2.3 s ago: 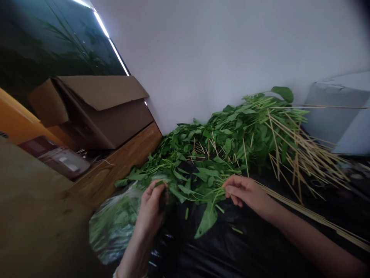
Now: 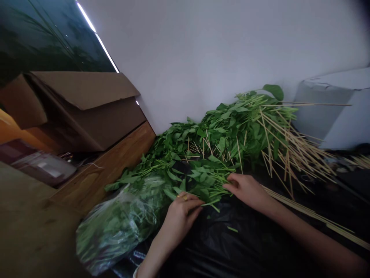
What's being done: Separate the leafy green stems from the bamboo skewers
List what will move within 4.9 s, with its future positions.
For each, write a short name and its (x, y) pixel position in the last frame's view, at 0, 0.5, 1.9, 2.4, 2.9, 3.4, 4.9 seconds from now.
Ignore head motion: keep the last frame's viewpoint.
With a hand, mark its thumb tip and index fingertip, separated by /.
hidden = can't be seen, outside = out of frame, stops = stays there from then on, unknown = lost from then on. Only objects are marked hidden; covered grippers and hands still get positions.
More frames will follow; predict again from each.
green stem with large leaf: (205, 204) (211, 216) hidden hidden hidden hidden hidden
long leafy green stem: hidden (207, 191) (208, 165) (212, 169) (213, 166) (215, 174) (218, 182)
left hand: (201, 208)/(207, 204) (211, 220)/(217, 215) (189, 167)/(192, 161) (199, 171)/(202, 169) (165, 162)/(168, 161) (206, 178)/(210, 171) (217, 186)/(220, 178)
right hand: (226, 183)/(229, 186) (223, 192)/(225, 194) (231, 173)/(231, 173) (231, 174)/(229, 175) (228, 172)/(228, 175) (225, 180)/(223, 181) (225, 186)/(220, 184)

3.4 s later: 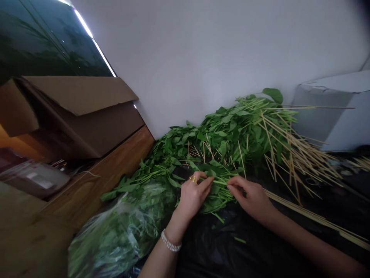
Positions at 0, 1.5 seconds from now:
long leafy green stem: (219, 181) (222, 188)
left hand: (210, 185)/(213, 178) (222, 193)/(225, 185)

